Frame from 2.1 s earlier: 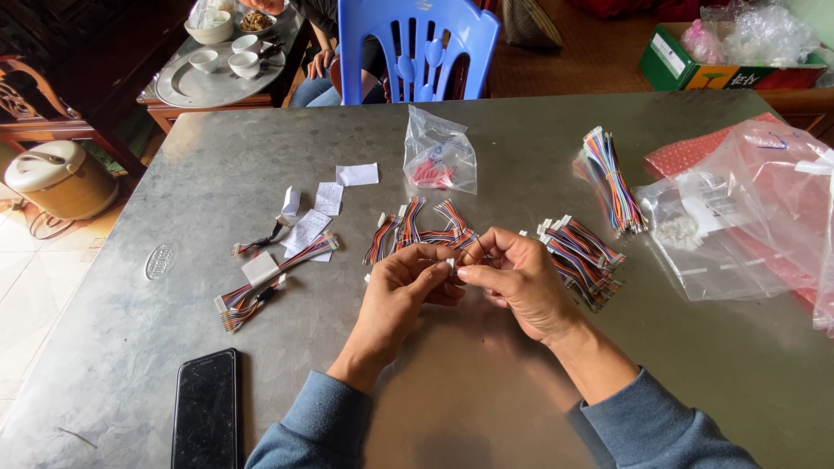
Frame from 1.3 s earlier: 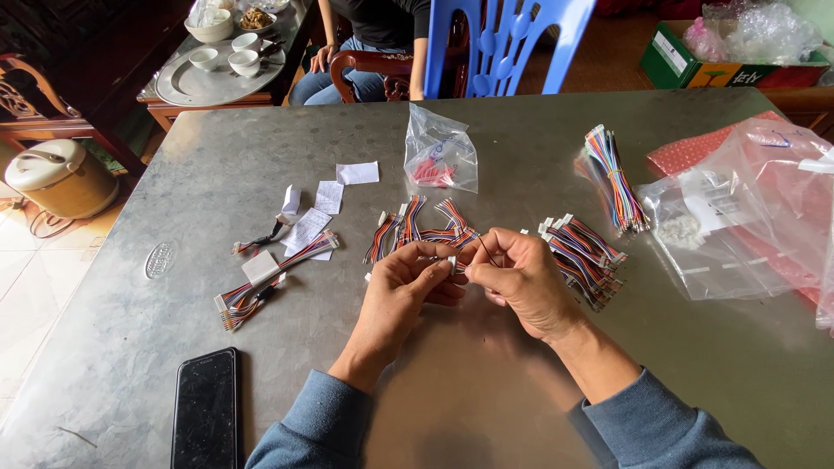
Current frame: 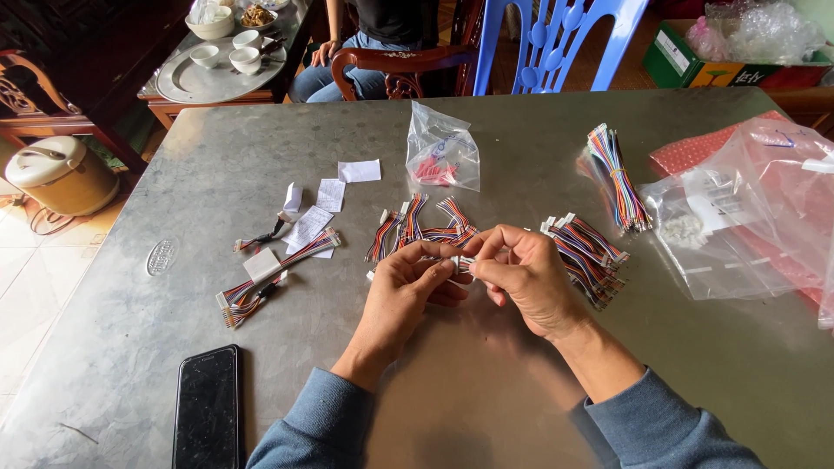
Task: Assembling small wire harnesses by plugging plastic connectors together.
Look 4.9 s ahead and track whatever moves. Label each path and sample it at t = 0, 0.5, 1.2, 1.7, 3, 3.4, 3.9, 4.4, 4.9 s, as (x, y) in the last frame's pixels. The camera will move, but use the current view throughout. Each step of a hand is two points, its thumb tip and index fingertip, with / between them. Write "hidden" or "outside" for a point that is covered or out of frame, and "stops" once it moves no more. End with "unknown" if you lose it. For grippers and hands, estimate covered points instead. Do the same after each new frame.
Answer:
multicolored wire harness: (477, 266) (477, 267) (550, 244) hidden hidden hidden hidden hidden hidden
multicolored wire harness: (455, 214) (455, 214) (455, 214) (452, 247) (473, 238) (490, 242) (488, 243) (477, 253) (476, 254)
white plastic connector housing: hidden hidden hidden hidden hidden (428, 282) (418, 277) (443, 259) (434, 249)
left hand: (453, 265)/(462, 253) (451, 263)/(460, 253) (440, 277)/(436, 261) (427, 282)/(437, 261) (455, 263)/(463, 266) (444, 289)/(441, 279) (450, 269)/(446, 261) (452, 265)/(449, 249) (437, 252)/(443, 239)
right hand: (471, 269)/(480, 271) (464, 269)/(473, 267) (525, 236)/(522, 228) (478, 261)/(469, 255) (452, 258)/(457, 260) (476, 237)/(477, 233) (470, 255)/(475, 250) (457, 262)/(464, 256) (460, 266)/(469, 265)

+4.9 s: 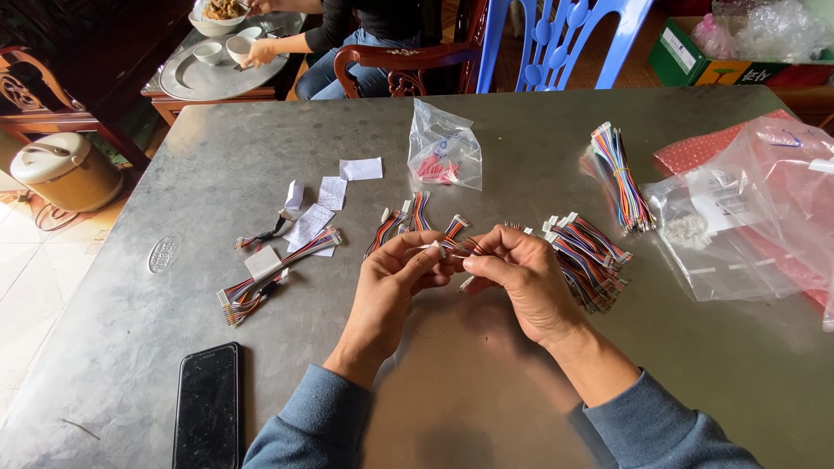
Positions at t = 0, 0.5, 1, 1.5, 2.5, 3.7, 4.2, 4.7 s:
white plastic connector housing: (434, 248) (446, 254) (445, 257) (452, 258) stops
left hand: (437, 250)/(443, 238) (444, 257)/(452, 240) (440, 260)/(451, 245) (449, 252)/(456, 252) (449, 267)/(458, 245) (452, 270)/(459, 242) (452, 270)/(460, 244) (453, 258)/(458, 253)

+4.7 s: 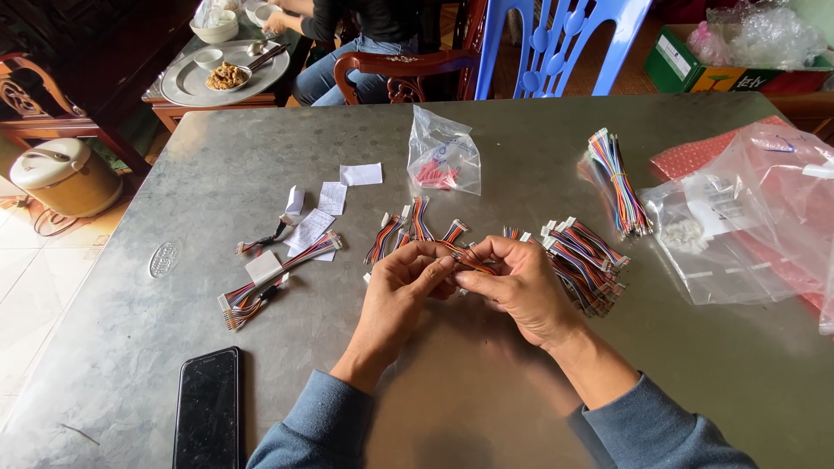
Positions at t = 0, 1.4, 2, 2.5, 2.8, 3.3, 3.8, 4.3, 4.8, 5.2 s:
right hand: (448, 278)/(455, 270) (460, 275)/(467, 271) (466, 270)/(473, 268) (466, 273)/(475, 270) (464, 274)/(474, 272) (457, 279)/(464, 273) (469, 271)/(478, 269) (466, 273)/(477, 272) (461, 274)/(470, 272) (468, 271)/(480, 270)

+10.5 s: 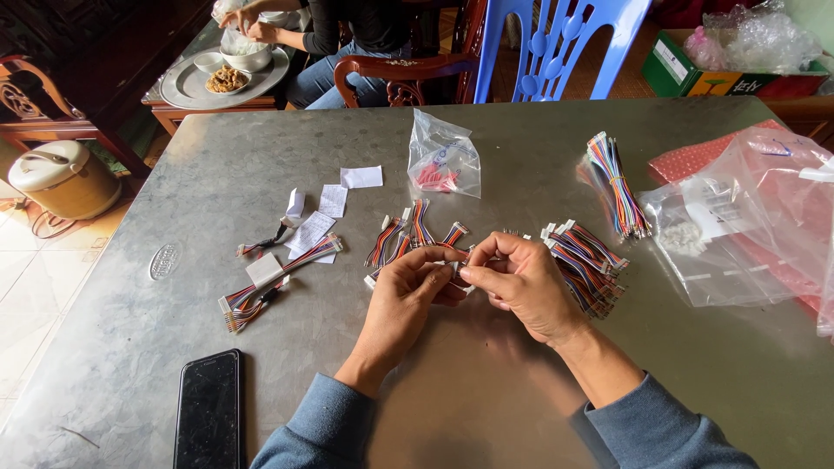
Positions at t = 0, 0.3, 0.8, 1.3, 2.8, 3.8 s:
multicolored wire harness: (478, 266) (504, 253) hidden hidden hidden hidden
white plastic connector housing: (456, 270) (482, 249) hidden hidden hidden hidden
multicolored wire harness: (421, 223) (421, 223) (421, 223) (453, 234) (490, 242) (479, 255)
left hand: (452, 269)/(464, 256) (439, 261)/(443, 242) (399, 257)/(394, 269) (439, 284)/(439, 269) (470, 303)/(466, 297) (441, 259)/(449, 247)
right hand: (460, 276)/(471, 275) (493, 254)/(500, 242) (496, 262)/(485, 248) (483, 254)/(474, 239) (470, 257)/(473, 259) (453, 266)/(459, 266)

